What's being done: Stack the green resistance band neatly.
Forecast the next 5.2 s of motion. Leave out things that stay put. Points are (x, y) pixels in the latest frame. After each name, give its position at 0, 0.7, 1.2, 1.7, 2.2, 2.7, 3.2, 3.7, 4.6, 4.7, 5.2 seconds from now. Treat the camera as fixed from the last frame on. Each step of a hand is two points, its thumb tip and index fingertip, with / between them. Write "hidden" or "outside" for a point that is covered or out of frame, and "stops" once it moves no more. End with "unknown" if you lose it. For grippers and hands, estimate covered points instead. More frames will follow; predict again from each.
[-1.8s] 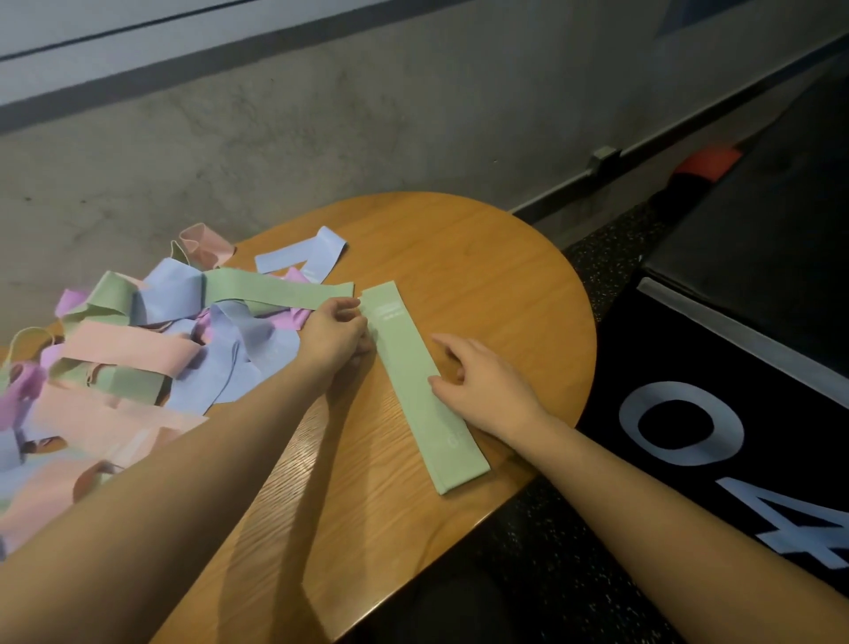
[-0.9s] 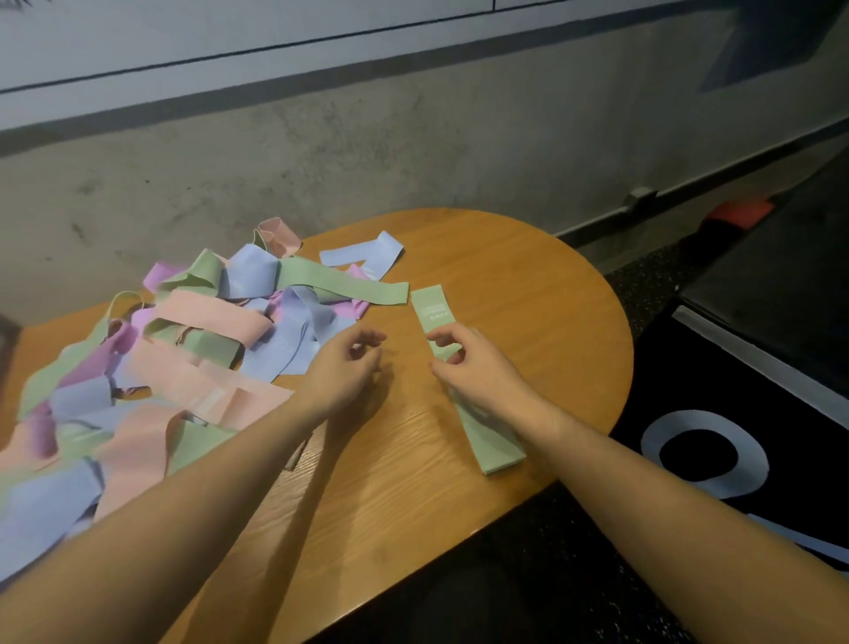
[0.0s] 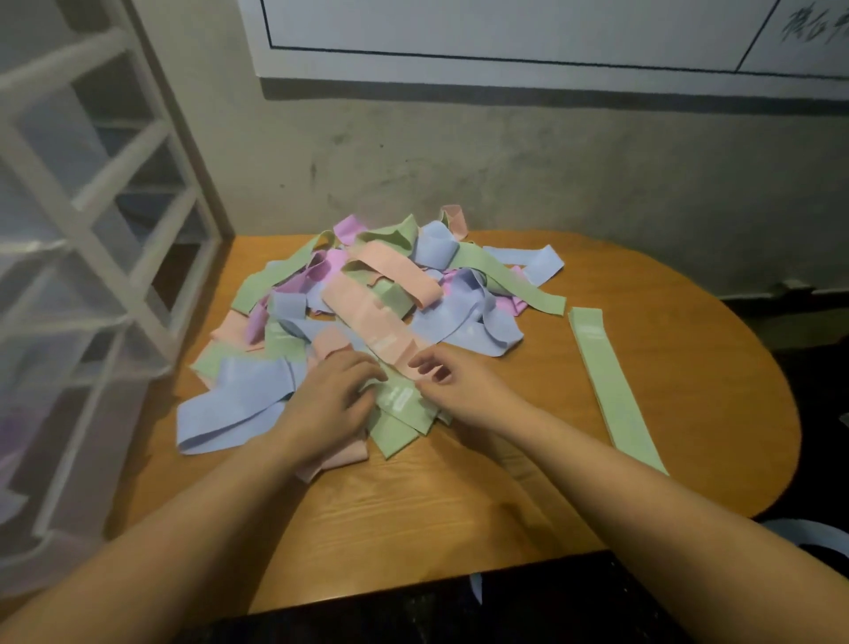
green resistance band: (398, 396) (398, 396) (383, 389) (390, 408) (399, 409) (443, 392) (439, 353) (463, 353) (480, 354) (488, 355) (577, 348)
left hand: (376, 388)/(384, 379) (365, 383)/(361, 372) (374, 397)/(367, 376) (383, 405)/(380, 371) (389, 393)/(386, 383) (429, 373)/(430, 370) (430, 309)/(433, 309) (441, 301)/(438, 305) (441, 306)/(432, 285) (449, 304)/(443, 285) (515, 292)/(509, 286)
right hand: (419, 381)/(409, 364) (391, 407)/(391, 376) (392, 405)/(399, 407) (395, 410)/(391, 376) (403, 400)/(398, 392) (460, 369)/(462, 356) (476, 352)/(462, 345) (460, 353)/(466, 343) (491, 390)/(493, 371) (507, 386)/(510, 371) (594, 378)/(614, 394)

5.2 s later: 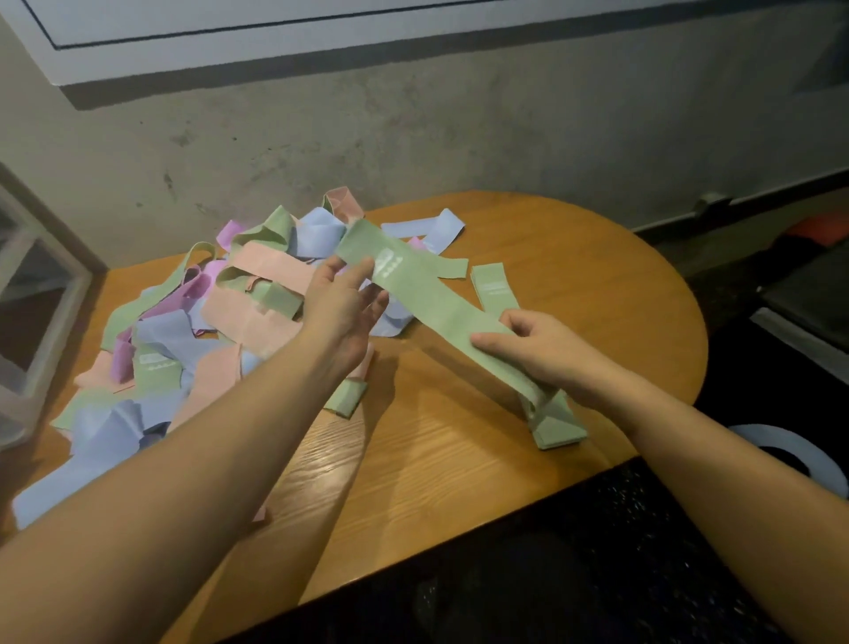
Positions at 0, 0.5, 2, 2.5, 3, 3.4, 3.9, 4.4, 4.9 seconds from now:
stack of green resistance bands: (520, 345) (520, 345) (520, 345) (520, 345) (520, 345) (520, 345) (533, 359) stops
green resistance band: (442, 308) (512, 317) (521, 358) (526, 365) (520, 363) stops
left hand: (377, 263)/(369, 257) (459, 276)/(436, 241) (482, 292)/(478, 273) (499, 284)/(503, 276) (492, 291)/(497, 279) (492, 292)/(494, 282) (484, 294)/(488, 278) (462, 289)/(459, 271) (480, 276)/(487, 257)
right hand: (469, 335)/(496, 347) (559, 346)/(557, 336) (547, 383)/(544, 357) (542, 356)/(542, 333) (525, 325)/(523, 285) (515, 314)/(520, 280) (514, 300)/(526, 263) (513, 292)/(521, 262) (506, 277)/(509, 252)

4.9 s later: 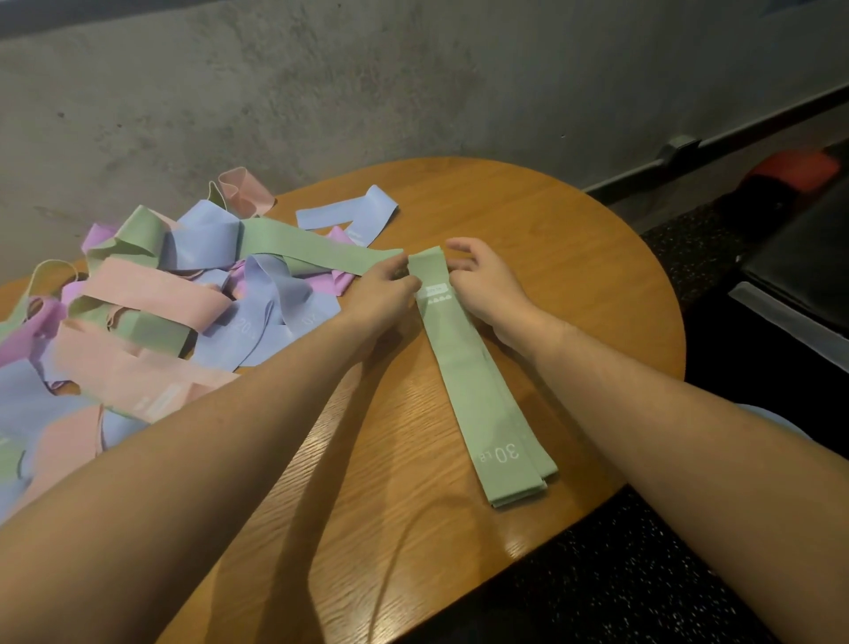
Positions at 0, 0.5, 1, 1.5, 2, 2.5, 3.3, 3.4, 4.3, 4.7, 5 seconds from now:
stack of green resistance bands: (478, 374) (479, 377) (470, 378) (469, 381) (472, 379) (457, 355) stops
green resistance band: (470, 372) (471, 375) (467, 374) (466, 374) (470, 373) (454, 352) stops
left hand: (412, 276)/(421, 249) (416, 259)/(413, 260) (407, 272)/(400, 256) (444, 341)/(439, 323) (468, 376)/(466, 361) (342, 378)/(355, 368) (27, 517)/(37, 490) (18, 523)/(11, 494) outside outside outside
right hand: (446, 274)/(447, 239) (450, 272)/(424, 240) (453, 279)/(453, 248) (483, 349)/(475, 322) (493, 383)/(489, 356) (428, 369)/(411, 352) (62, 457)/(18, 452) (24, 465)/outside outside/(9, 446) outside (12, 478)/(5, 472)

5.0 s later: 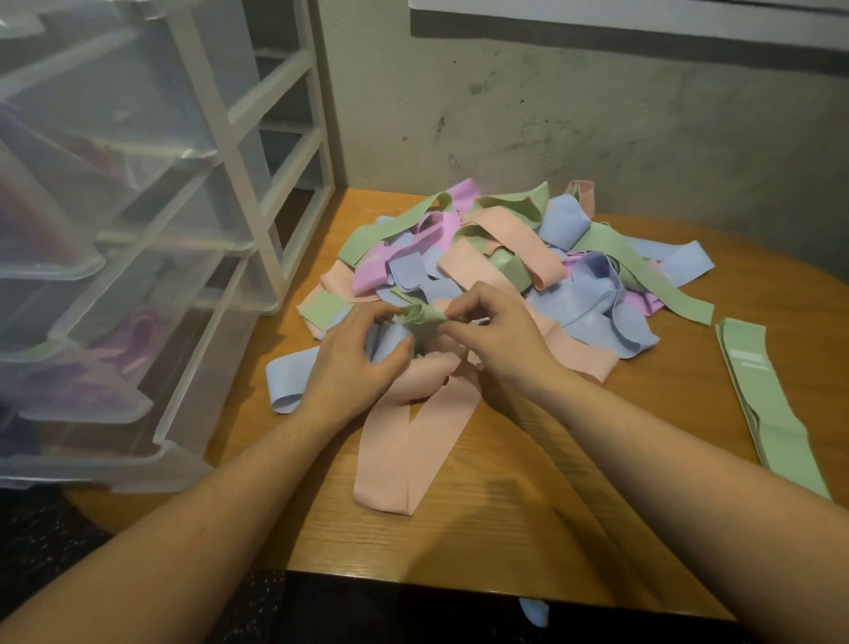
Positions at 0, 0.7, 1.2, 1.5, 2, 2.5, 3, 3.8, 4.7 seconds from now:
green resistance band: (419, 319) (505, 317) (548, 360) (576, 368) (606, 370) (633, 415) (628, 363) (742, 381) (806, 439)
left hand: (408, 338)/(400, 311) (441, 345)/(448, 321) (477, 341)/(481, 335) (578, 345)/(563, 357) (607, 381)/(599, 386) (619, 374)/(623, 367) (586, 314)/(578, 287) (691, 320)/(675, 285) (742, 347)/(730, 326)
right hand: (442, 325)/(451, 319) (561, 315)/(580, 319) (628, 327)/(640, 329) (592, 359)/(598, 358) (614, 377)/(628, 365) (642, 370)/(636, 369) (628, 370)/(613, 370) (768, 419)/(750, 382) (814, 491)/(822, 445)

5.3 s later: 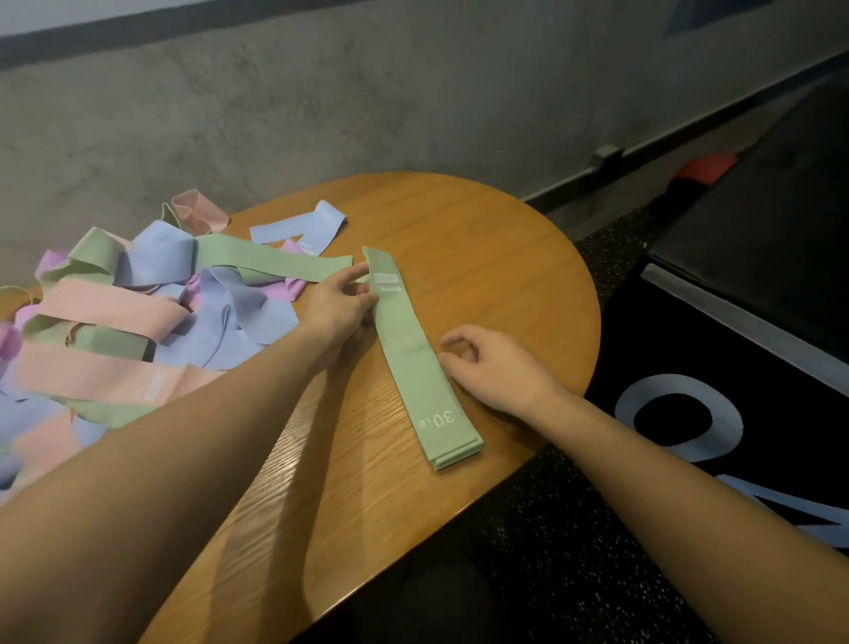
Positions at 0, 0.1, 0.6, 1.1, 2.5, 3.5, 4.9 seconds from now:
stack of green resistance bands: (418, 368) (418, 368) (418, 368) (413, 366) (384, 357) stops
green resistance band: (414, 359) (414, 357) (412, 359) (410, 361) (382, 354) stops
green resistance band: (109, 413) (109, 413) (109, 413) (109, 413) (109, 413) (150, 426) (201, 421)
left hand: (376, 292)/(369, 265) (374, 292)/(370, 265) (374, 300)/(369, 274) (369, 306)/(362, 279) (39, 506)/(66, 494) (55, 504)/(59, 485) (110, 437)/(120, 434)
right hand: (438, 351)/(436, 340) (436, 344)/(433, 328) (407, 307)/(411, 274) (393, 308)/(392, 271) (87, 422)/(54, 406) (140, 427)/(138, 421) (263, 378)/(262, 364)

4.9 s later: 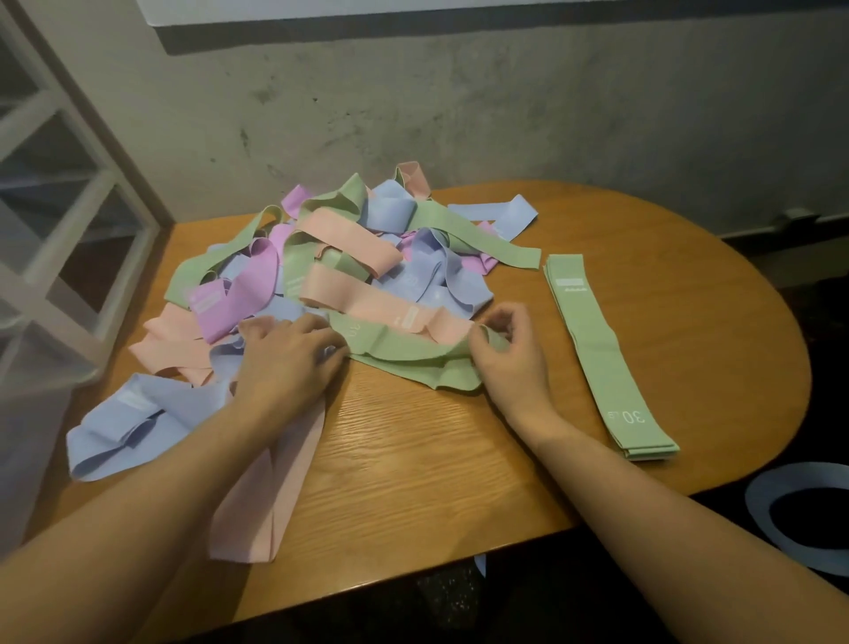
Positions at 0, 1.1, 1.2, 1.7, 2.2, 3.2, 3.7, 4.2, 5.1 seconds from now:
green resistance band: (409, 352) (428, 364) (437, 376) (443, 338) (468, 328) (539, 302) (575, 308) (586, 331) (580, 354)
left hand: (345, 341)/(344, 342) (412, 337)/(410, 341) (424, 337)/(422, 341) (392, 326)/(391, 313) (459, 292)/(462, 287) (491, 234)/(504, 233) (543, 225)/(546, 218) (553, 264)/(561, 236) (541, 274)/(533, 256)
right hand: (476, 330)/(480, 319) (434, 328)/(423, 328) (424, 325)/(414, 320) (462, 293)/(448, 285) (485, 249)/(465, 243) (558, 275)/(556, 265) (624, 303)/(601, 307) (617, 355)/(615, 335) (620, 287)/(615, 265)

